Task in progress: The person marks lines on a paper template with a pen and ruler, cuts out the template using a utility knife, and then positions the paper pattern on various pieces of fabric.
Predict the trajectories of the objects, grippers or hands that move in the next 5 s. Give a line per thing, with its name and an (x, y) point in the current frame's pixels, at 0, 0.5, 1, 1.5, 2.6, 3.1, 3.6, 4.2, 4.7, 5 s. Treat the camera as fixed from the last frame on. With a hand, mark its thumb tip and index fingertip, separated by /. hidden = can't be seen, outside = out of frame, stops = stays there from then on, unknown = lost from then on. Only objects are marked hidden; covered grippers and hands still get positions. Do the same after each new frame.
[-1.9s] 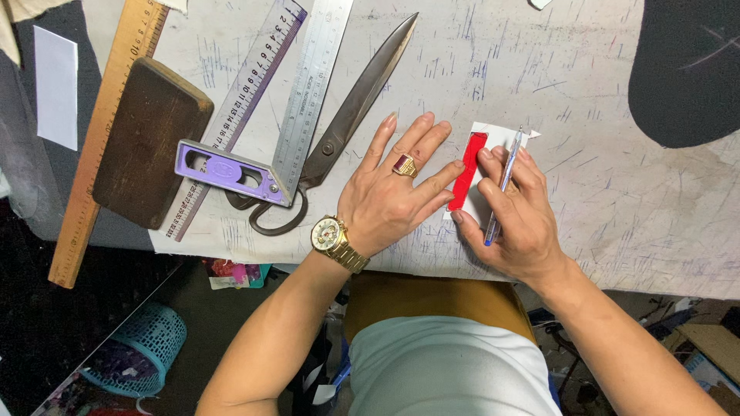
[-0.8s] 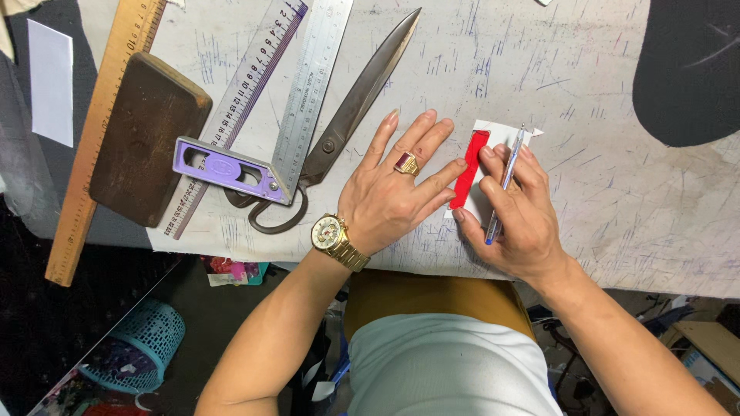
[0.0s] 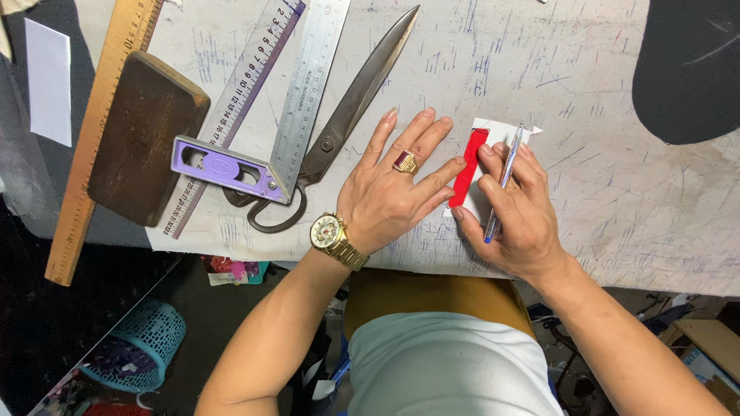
blue ballpoint pen: (503, 185) (503, 184) (502, 184) (502, 184) (501, 184) (503, 184) (518, 247) (499, 247) (510, 251) (526, 252)
right hand: (459, 206)/(480, 182) (459, 206)/(480, 180) (460, 205)/(479, 180) (460, 205)/(478, 178) (459, 203)/(477, 177) (462, 206)/(479, 175) (512, 244)/(507, 233) (485, 233)/(481, 229) (502, 236)/(490, 235) (519, 234)/(505, 234)

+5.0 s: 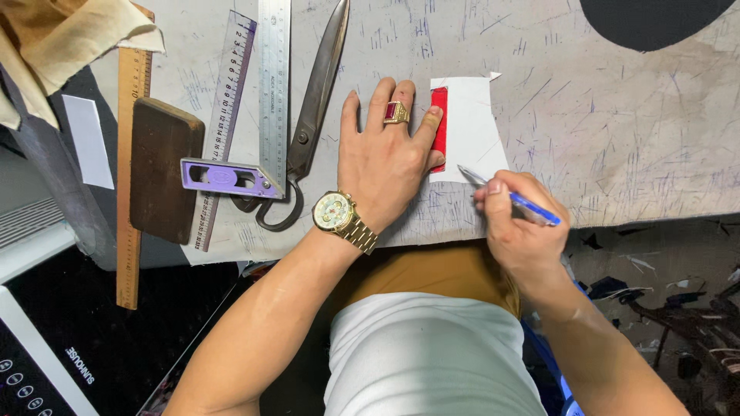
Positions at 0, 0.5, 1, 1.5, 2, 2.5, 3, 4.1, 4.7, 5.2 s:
blue ballpoint pen: (509, 195) (497, 158) (486, 163) (485, 159) (487, 136) (490, 155) (484, 135) (492, 85) (479, 59) (485, 53)
right hand: (496, 179)/(486, 184) (480, 152)/(478, 143) (465, 160)/(468, 157) (466, 157)/(464, 147) (465, 133)/(464, 138) (471, 151)/(469, 161) (462, 133)/(458, 128) (470, 78)/(457, 89) (456, 55)/(447, 73) (461, 52)/(456, 71)

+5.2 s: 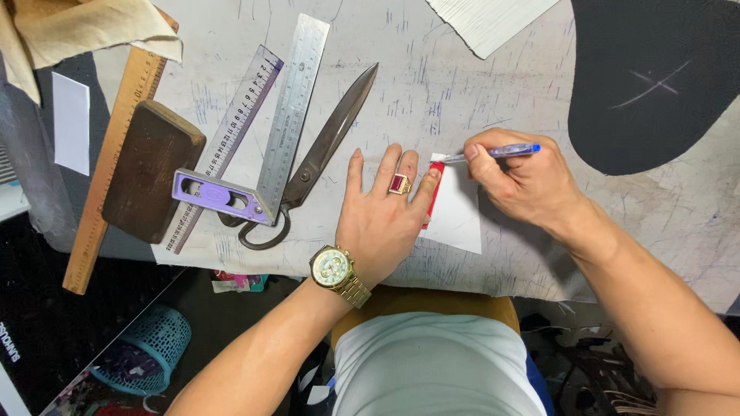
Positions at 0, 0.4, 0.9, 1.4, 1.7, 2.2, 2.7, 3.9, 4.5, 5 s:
blue ballpoint pen: (490, 154) (508, 157) (504, 153) (490, 162) (495, 178) (475, 274) (469, 257) (445, 265) (516, 278) (519, 326)
red strip: (431, 194) (432, 195) (431, 195) (430, 196) (431, 196) (431, 195) (380, 212) (374, 220) stops
white paper template: (453, 205) (453, 205) (453, 205) (453, 205) (453, 205) (453, 205) (453, 206) (463, 214) (509, 235) (511, 277)
wooden ruler: (111, 166) (111, 166) (111, 166) (111, 166) (111, 166) (111, 166) (111, 166) (111, 166) (106, 178) (80, 217)
left hand: (422, 216)/(432, 175) (423, 217)/(432, 175) (422, 216)/(431, 175) (424, 216)/(432, 175) (425, 217)/(433, 176) (424, 217)/(433, 176) (389, 250)/(396, 225) (249, 147)/(240, 136) (109, 175)/(96, 173) (77, 230)/(71, 217)
right hand: (470, 146)/(463, 160) (489, 147)/(480, 165) (485, 138)/(474, 147) (471, 151)/(464, 163) (479, 164)/(465, 169) (460, 266)/(452, 250) (455, 251)/(457, 239) (436, 258)/(439, 239) (495, 268)/(498, 259) (496, 314)/(504, 313)

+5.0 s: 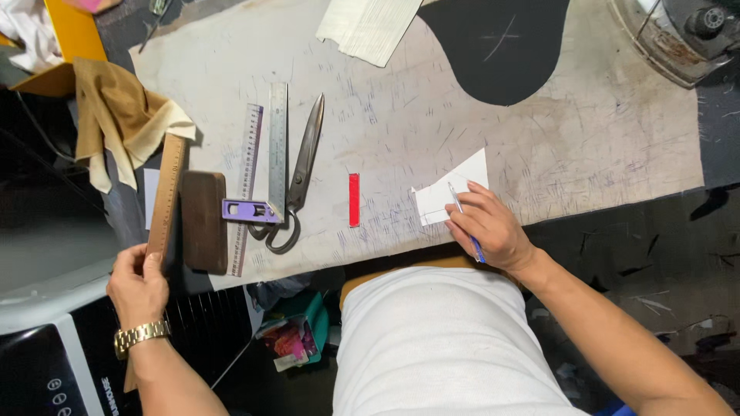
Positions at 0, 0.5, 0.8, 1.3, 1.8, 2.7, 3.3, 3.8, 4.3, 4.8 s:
blue ballpoint pen: (466, 221) (487, 239) (469, 230) (469, 230) (468, 228) (500, 216) (531, 153) stops
white paper template: (453, 193) (454, 188) (451, 181) (448, 182) (448, 182) (448, 182) (445, 189) (430, 174) (436, 172) (424, 211)
wooden ruler: (156, 257) (342, 241) (351, 238) (351, 233) (349, 229) (299, 182) (172, 128) (180, 118) stops
cream cardboard sheet: (370, 20) (370, 20) (370, 20) (370, 20) (370, 20) (370, 20) (370, 20) (370, 20) (382, 57) (410, 126)
left hand: (154, 256)/(150, 249) (332, 249)/(343, 234) (359, 239)/(361, 225) (356, 234)/(361, 223) (355, 229)/(359, 217) (287, 215)/(285, 202) (169, 120)/(169, 107) (278, 172)/(260, 159) (409, 174)/(397, 150) (410, 219)/(399, 220)
right hand: (447, 219)/(450, 215) (473, 240)/(473, 237) (453, 235)/(454, 223) (455, 233)/(454, 224) (452, 232)/(453, 224) (484, 218)/(481, 208) (461, 190)/(465, 175) (412, 157)/(419, 133) (390, 114)/(386, 102) (427, 164)/(422, 157)

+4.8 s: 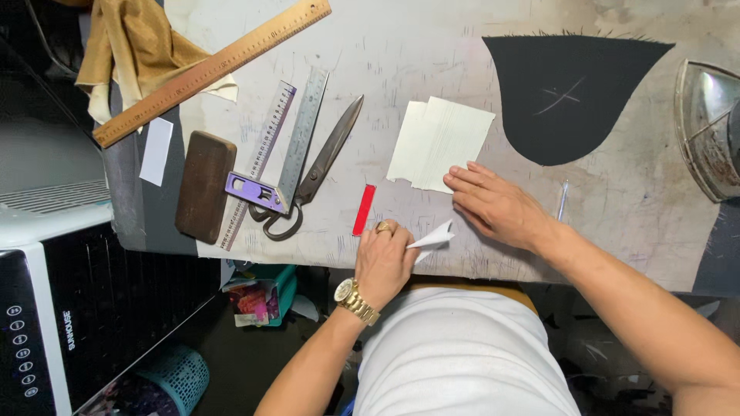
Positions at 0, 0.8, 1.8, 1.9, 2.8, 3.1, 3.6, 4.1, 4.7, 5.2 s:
white paper template: (432, 240) (452, 179) (453, 176) (453, 176) (443, 227) stops
cream cardboard sheet: (439, 144) (413, 227) stops
steel try square with purple handle: (290, 177) (290, 177) (293, 171) (291, 171) (328, 202) (348, 178) (349, 167) stops
left hand: (419, 250)/(408, 247) (437, 205)/(443, 181) (296, 183)/(278, 181) (302, 184)/(279, 181) (319, 219)/(327, 233) (329, 190)/(323, 210) outside outside outside outside
right hand: (454, 205)/(451, 196) (456, 208)/(470, 205) (438, 190)/(445, 175) (440, 185)/(448, 168) (298, 259)/(299, 275) (330, 340)/(344, 323) (406, 45)/(422, 24) (402, 43)/(422, 33) (401, 45)/(420, 35) (397, 42)/(414, 33)

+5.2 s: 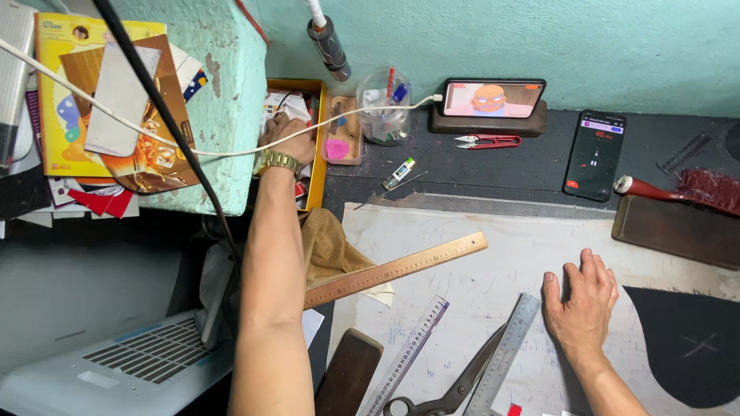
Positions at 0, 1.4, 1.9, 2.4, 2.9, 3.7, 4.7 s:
steel try square with purple handle: (491, 381) (491, 381) (491, 381) (491, 381) (491, 381) outside outside
red utility knife: hidden (489, 415) outside outside outside outside outside
left hand: (305, 143)/(302, 134) outside outside outside outside outside outside
right hand: (549, 278)/(562, 271) (518, 404)/(511, 383) outside outside outside outside outside

